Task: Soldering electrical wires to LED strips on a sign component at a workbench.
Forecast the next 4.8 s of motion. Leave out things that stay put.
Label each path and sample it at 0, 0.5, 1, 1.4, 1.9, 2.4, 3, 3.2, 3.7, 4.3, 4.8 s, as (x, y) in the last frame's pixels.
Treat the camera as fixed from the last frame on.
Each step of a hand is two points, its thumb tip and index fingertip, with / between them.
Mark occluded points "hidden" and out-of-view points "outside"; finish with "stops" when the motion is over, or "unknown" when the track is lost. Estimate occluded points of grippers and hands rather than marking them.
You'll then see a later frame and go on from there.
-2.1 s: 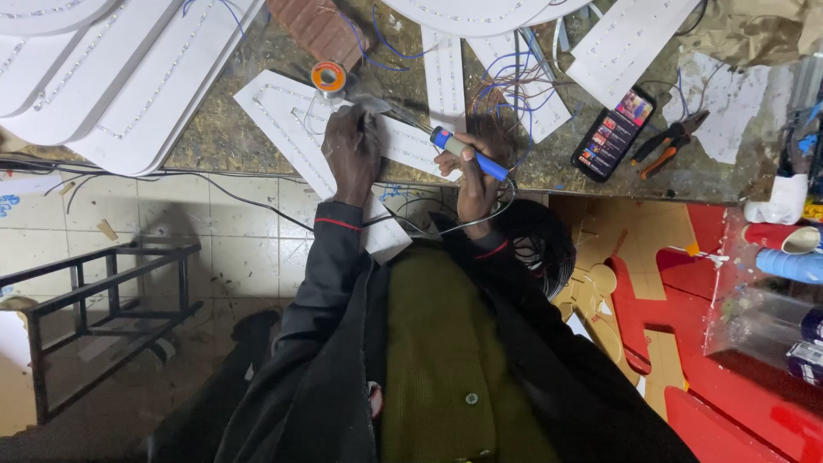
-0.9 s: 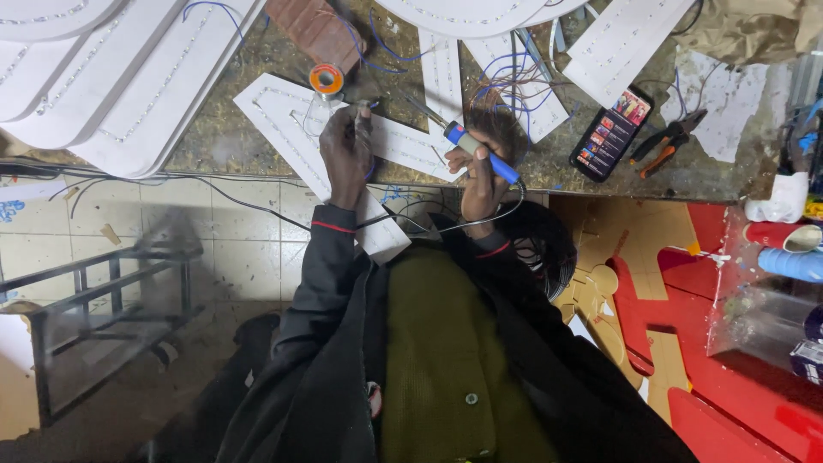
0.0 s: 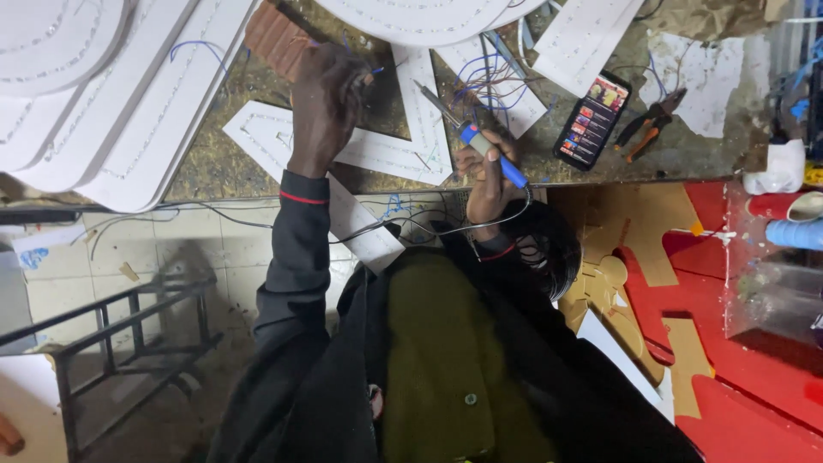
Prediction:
blue and grey soldering iron: (476, 139) (518, 140) (556, 152) (546, 135) (528, 133) (463, 133) (433, 145) stops
short brown wire: hidden hidden hidden (509, 75) (440, 46) (349, 125) (360, 128) (359, 127) (356, 125) stops
left hand: (361, 71)/(367, 79) (426, 82)/(424, 74) (485, 73)/(515, 64) (494, 80)/(514, 48) (426, 19)/(426, 23) (347, 118)/(344, 121) (353, 131)/(354, 129) (353, 129)/(355, 128) (350, 127)/(353, 128) stops
right hand: (494, 149)/(485, 133) (529, 163)/(528, 140) (549, 186)/(562, 157) (539, 169)/(555, 139) (527, 161)/(538, 132) (481, 151)/(473, 125) (449, 155)/(437, 135) stops

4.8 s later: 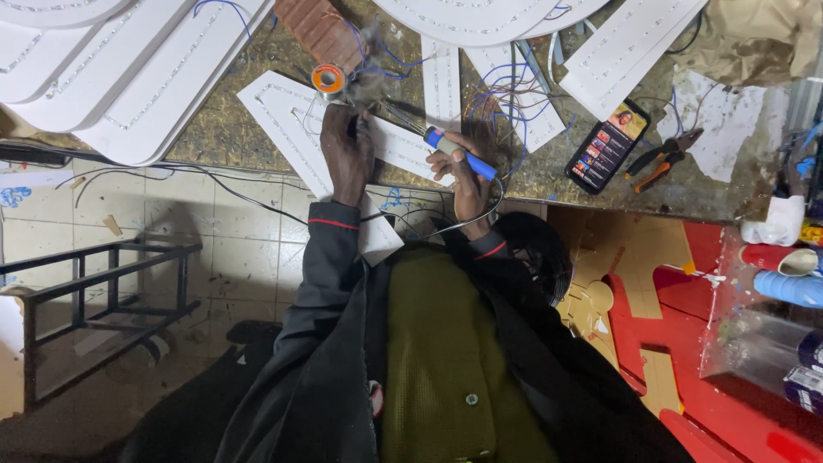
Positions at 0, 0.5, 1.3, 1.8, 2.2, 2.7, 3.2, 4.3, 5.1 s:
blue and grey soldering iron: (442, 141) (440, 141) (450, 138) (463, 131) (459, 131) (456, 133) (460, 133) (458, 146) (454, 144)
short brown wire: (368, 111) (367, 110) (361, 109) (388, 128) (396, 138) (395, 143) (383, 130) (389, 107) (388, 104)
left hand: (361, 110)/(363, 118) (359, 108)/(360, 114) (363, 128)/(360, 106) (390, 110)/(389, 113) (401, 118)/(396, 101) (368, 116)/(376, 99) (370, 110)/(378, 102) (369, 97)/(375, 99) (370, 95)/(376, 98)
right hand: (459, 152)/(448, 131) (457, 151)/(446, 130) (468, 149)/(457, 127) (475, 149)/(473, 124) (470, 157)/(467, 126) (469, 157)/(461, 128) (470, 156)/(466, 127) (479, 165)/(468, 141) (475, 163)/(463, 139)

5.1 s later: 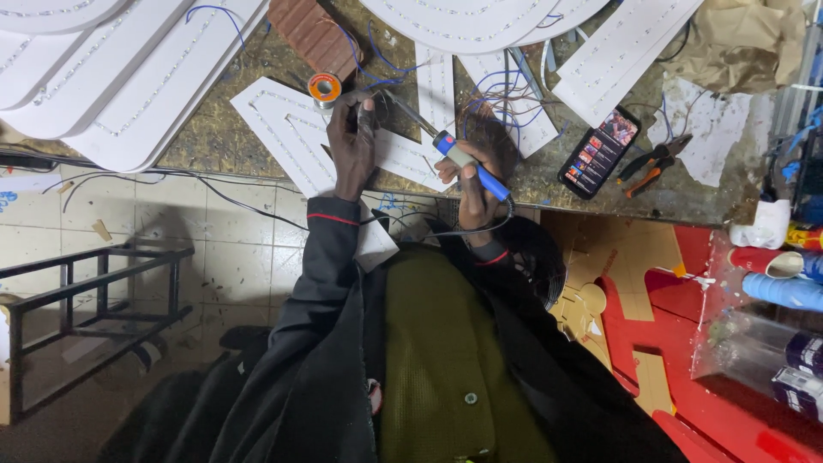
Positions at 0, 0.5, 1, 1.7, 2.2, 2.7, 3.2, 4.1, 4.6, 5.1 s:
blue and grey soldering iron: (450, 148) (450, 147) (448, 147) (447, 147) (446, 146) (446, 146) (447, 146) (465, 139) (492, 138) (515, 144)
short brown wire: (385, 108) (385, 107) (386, 109) (386, 109) (385, 109) (385, 109) (386, 110) (381, 90) hidden hidden
left hand: (366, 99)/(372, 102) (368, 102)/(375, 105) (367, 99)/(374, 101) (367, 100)/(373, 102) (371, 101)/(377, 102) (368, 99)/(375, 104) (369, 100)/(376, 105) (360, 83)/(363, 89) (397, 42)/(404, 42) (402, 75)/(415, 65)
right hand: (471, 167)/(459, 143) (473, 168)/(461, 141) (468, 167)/(457, 142) (466, 166)/(455, 140) (468, 167)/(455, 141) (468, 167)/(455, 142) (467, 166)/(455, 142) (483, 159)/(472, 137) (505, 157)/(499, 133) (526, 167)/(525, 142)

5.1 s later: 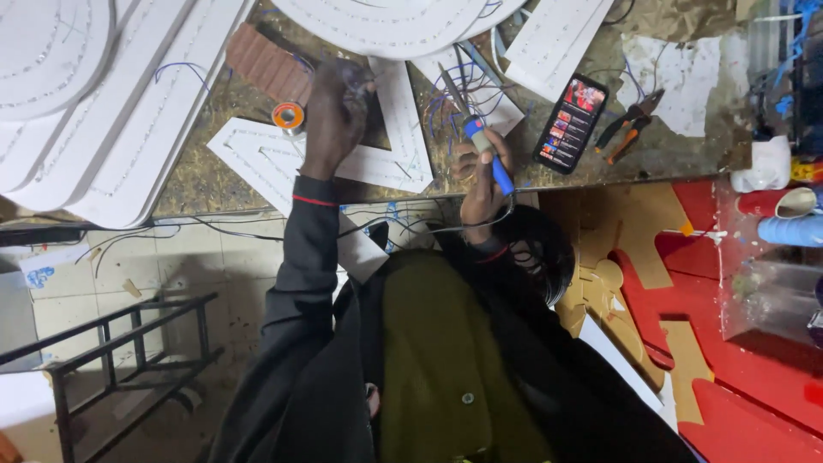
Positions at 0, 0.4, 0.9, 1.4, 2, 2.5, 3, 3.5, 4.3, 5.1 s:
blue and grey soldering iron: (476, 134) (500, 137) (529, 148) (507, 140) (461, 143) (418, 151) stops
short blue wire: hidden hidden (477, 85) (469, 50) (327, 54) (348, 102) (345, 111) (344, 118) stops
left hand: (355, 90)/(364, 79) (443, 94)/(444, 94) (469, 85)/(472, 69) (461, 52)/(458, 54) (309, 32)/(309, 28) (324, 120)/(329, 113) (332, 116)/(334, 116) stops
right hand: (489, 154)/(486, 131) (505, 169)/(510, 136) (526, 182)/(536, 150) (510, 173)/(515, 142) (490, 189)/(473, 145) (439, 164)/(427, 147) (438, 164)/(424, 142) (435, 164)/(419, 142) (433, 168)/(420, 148) (440, 169)/(424, 146)

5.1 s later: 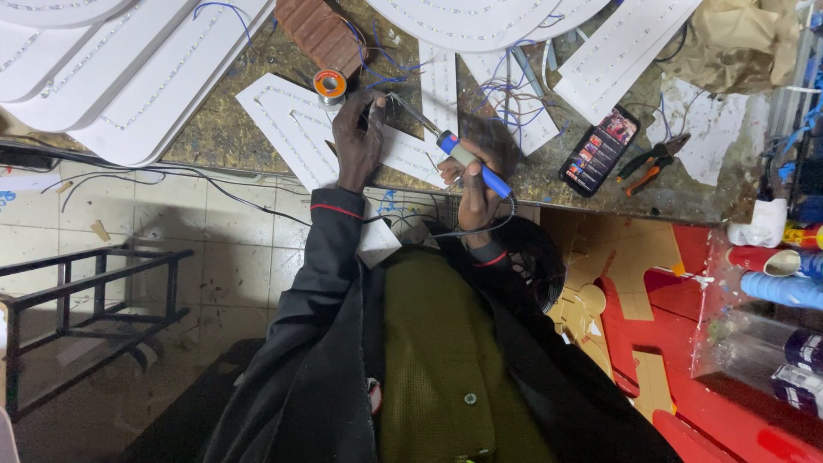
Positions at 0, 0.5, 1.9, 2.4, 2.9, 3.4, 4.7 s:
blue and grey soldering iron: (454, 147) (456, 148) (492, 148) (523, 146) (557, 164) (533, 151) (457, 148)
short blue wire: (383, 98) (383, 98) (397, 60) (381, 53) stops
short blue wire: hidden hidden hidden hidden (519, 55) outside (382, 106)
left hand: (382, 96)/(382, 93) (378, 97)/(382, 98) (402, 49)/(406, 45) (459, 83)/(468, 80) (513, 46)/(527, 24) outside (382, 102)/(382, 107)
right hand: (479, 168)/(465, 142) (481, 168)/(468, 142) (499, 166)/(499, 145) (523, 174)/(530, 149) (546, 194)/(560, 169) (528, 183)/(538, 156) (482, 165)/(469, 143)

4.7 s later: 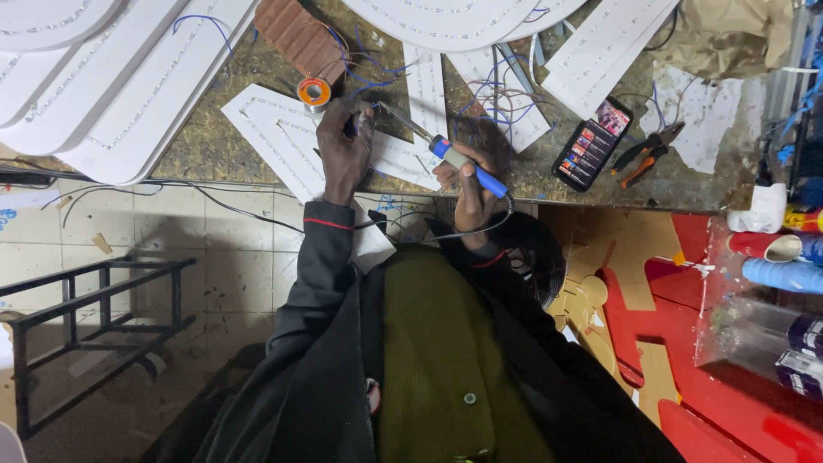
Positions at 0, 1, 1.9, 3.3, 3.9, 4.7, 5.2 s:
blue and grey soldering iron: (446, 150) (446, 153) (445, 154) (452, 155) (445, 156) (448, 154) (465, 150)
short blue wire: (368, 111) (369, 113) (368, 115) (363, 131) (368, 116) (365, 116) (355, 65)
left hand: (368, 107)/(368, 112) (367, 110)/(369, 116) (361, 111)/(368, 116) (360, 107)/(365, 118) (363, 111)/(367, 118) (363, 110)/(363, 116) (350, 66)/(351, 64)

